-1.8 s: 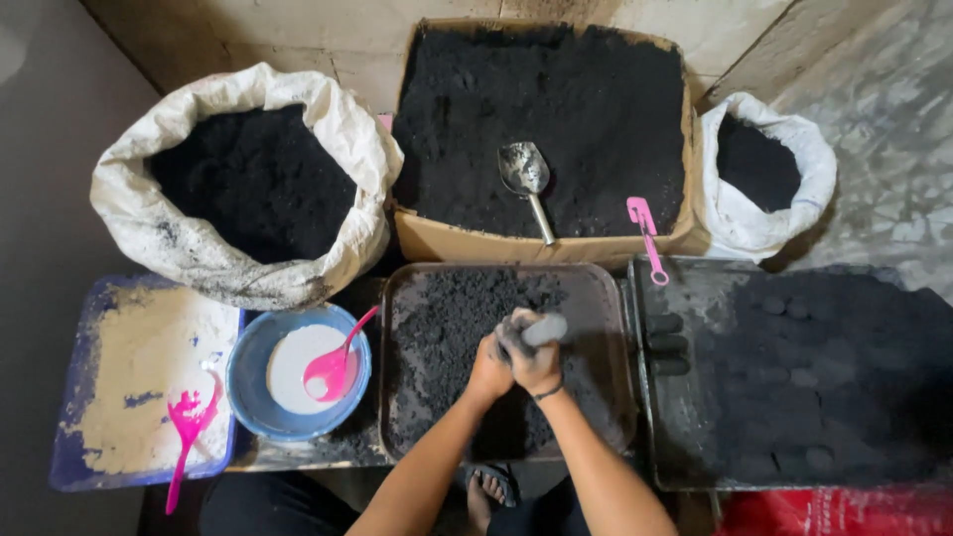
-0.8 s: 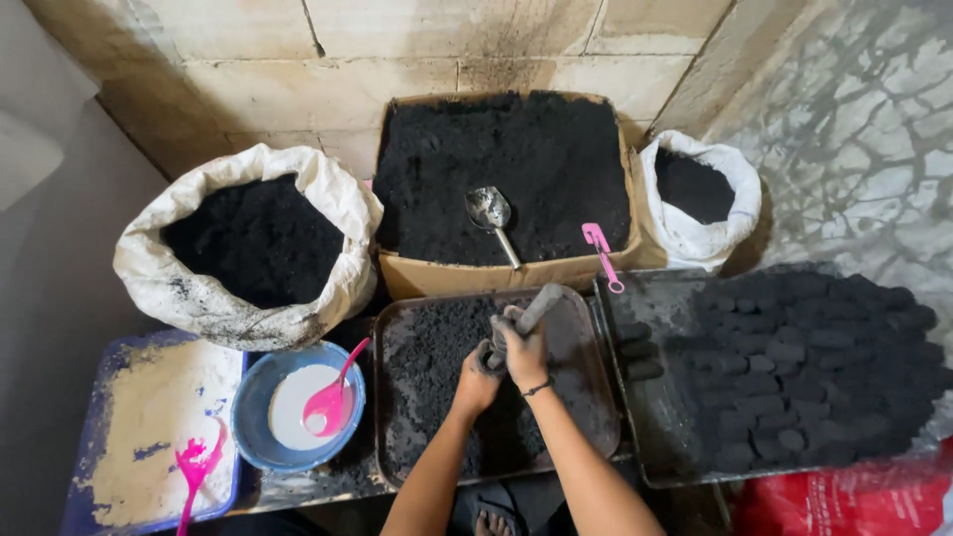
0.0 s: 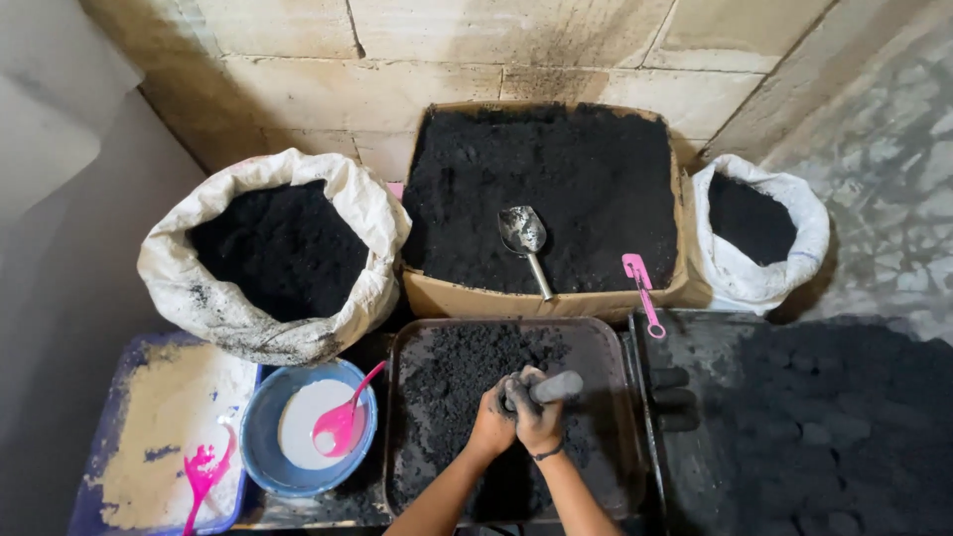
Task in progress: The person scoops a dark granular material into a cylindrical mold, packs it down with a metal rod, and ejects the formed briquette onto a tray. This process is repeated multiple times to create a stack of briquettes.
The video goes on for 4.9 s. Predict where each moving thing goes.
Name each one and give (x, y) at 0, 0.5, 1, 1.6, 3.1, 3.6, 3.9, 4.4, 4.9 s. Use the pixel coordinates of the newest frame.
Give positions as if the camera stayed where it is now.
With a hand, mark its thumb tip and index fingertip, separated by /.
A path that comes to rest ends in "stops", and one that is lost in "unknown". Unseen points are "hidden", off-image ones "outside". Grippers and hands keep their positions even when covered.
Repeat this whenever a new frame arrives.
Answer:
long gray metal rod: (545, 392) (563, 391) (542, 405) (535, 422) (545, 399) (549, 400) (561, 368) (560, 372) (550, 377)
left hand: (516, 393)/(517, 401) (528, 408)/(524, 390) (531, 403)/(525, 383) (526, 402)/(521, 384) (524, 396)/(519, 387) (526, 402)/(519, 385) (530, 402)/(522, 381) (527, 402)/(526, 398) (523, 401)/(521, 402)
right hand: (511, 379)/(522, 402) (530, 376)/(536, 397) (507, 384)/(512, 405) (508, 399)/(516, 428) (511, 383)/(522, 407) (511, 381)/(520, 395) (524, 360)/(531, 367) (519, 367)/(530, 374) (515, 372)/(523, 388)

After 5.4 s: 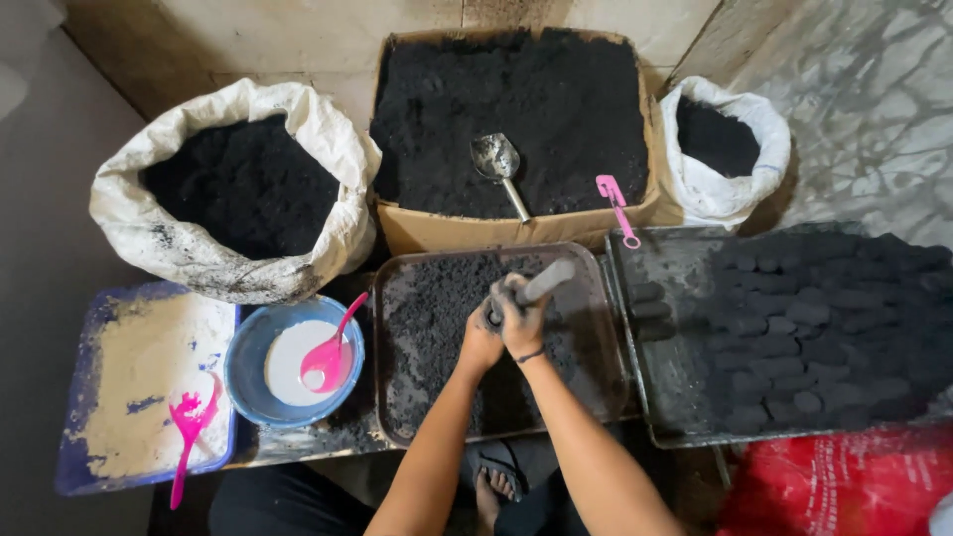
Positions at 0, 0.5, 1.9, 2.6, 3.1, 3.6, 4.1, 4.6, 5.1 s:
long gray metal rod: (533, 290) (511, 328) (570, 345) (566, 343) (578, 358) (599, 387) (613, 412) (598, 435) (601, 448)
cylindrical metal tube mold: (491, 317) (481, 326) (497, 320) (494, 320) (495, 319) (499, 294) (515, 282) (526, 289) (545, 303)
left hand: (512, 318)/(508, 314) (509, 315)/(502, 308) (509, 332)/(497, 305) (464, 299)/(490, 327) (495, 334)/(485, 312) (523, 302)/(492, 283) (504, 265)/(521, 274) (523, 269)/(544, 285) (549, 298)/(539, 311)
right hand: (498, 285)/(507, 297) (475, 312)/(484, 316) (566, 342)/(561, 331) (556, 340)/(576, 320) (571, 335)/(570, 334) (590, 368)/(586, 375) (607, 402)/(608, 413) (596, 435)/(578, 432) (599, 440)/(584, 445)

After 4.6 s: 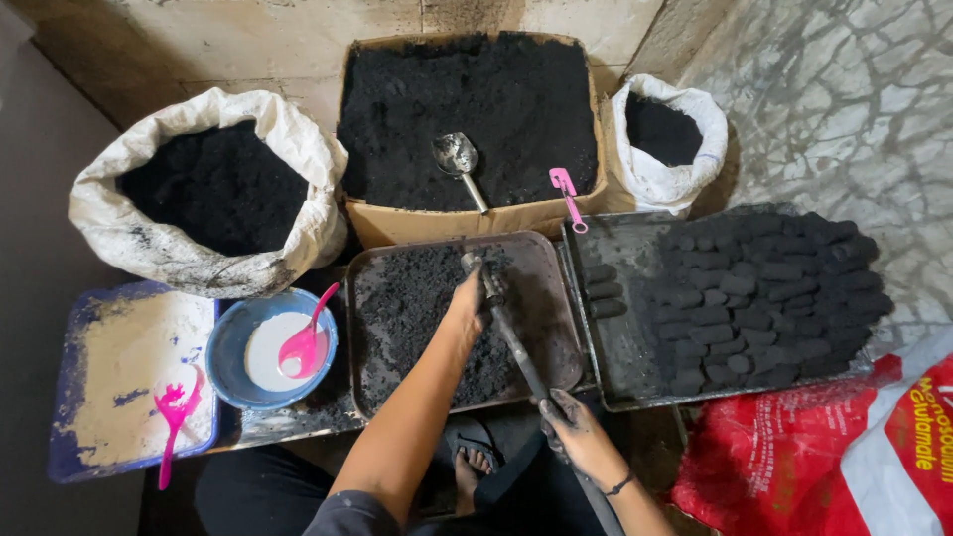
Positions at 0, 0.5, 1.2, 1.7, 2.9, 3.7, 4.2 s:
long gray metal rod: (545, 402) (550, 413) (535, 411) (536, 419) (460, 371) (461, 371) (512, 342)
cylindrical metal tube mold: (482, 278) (504, 290) (512, 324) (491, 341) (381, 353) (381, 353) (454, 282)
black cylindrical charcoal briquette: hidden hidden (508, 299) (508, 299) (524, 294) (615, 277) (609, 277)
left hand: (479, 260)/(499, 274) (506, 286)/(500, 299) (518, 320)/(522, 324) (499, 329)/(509, 343) (411, 340)/(411, 355) (409, 329)/(396, 357) (461, 270)/(461, 275)
right hand: (542, 402)/(528, 401) (547, 407)/(534, 412) (525, 378)/(527, 393) (511, 412)/(518, 415) (511, 292)/(529, 295) (594, 269)/(632, 283) (527, 369)/(525, 357)

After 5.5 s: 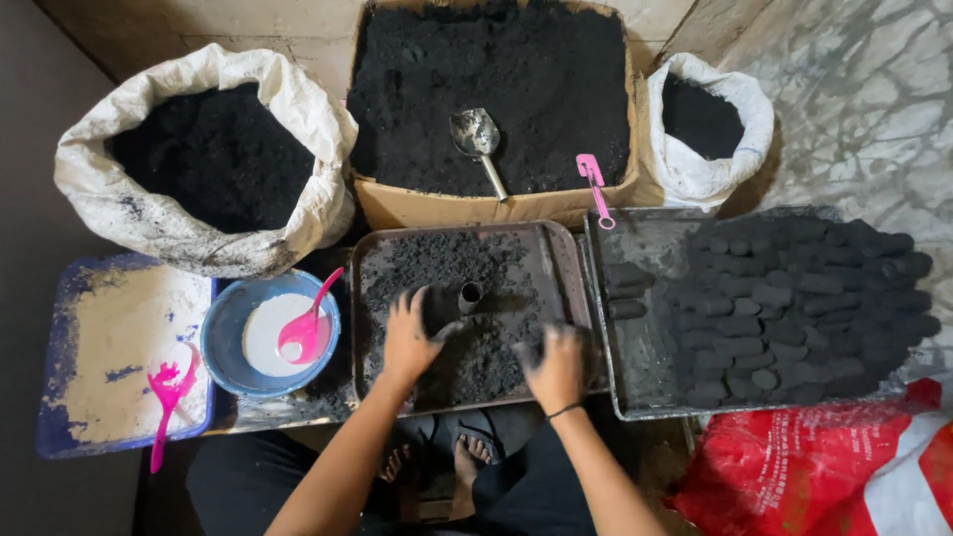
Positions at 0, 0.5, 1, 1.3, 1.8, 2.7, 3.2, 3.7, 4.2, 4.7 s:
left hand: (458, 331)/(424, 287) (440, 347)/(413, 301) (455, 343)/(409, 303) (444, 354)/(413, 305) (413, 346)/(411, 322) (424, 258)/(431, 276) (453, 264)/(446, 262) (459, 305)/(454, 268) (463, 299)/(461, 274) (441, 307)/(440, 278)
right hand: (517, 346)/(544, 325) (448, 365)/(470, 314) (444, 379)/(480, 312) (470, 369)/(480, 321) (479, 352)/(480, 330) (499, 262)/(473, 262) (480, 282)/(472, 262) (478, 303)/(471, 273) (485, 300)/(482, 273) (494, 309)/(503, 278)

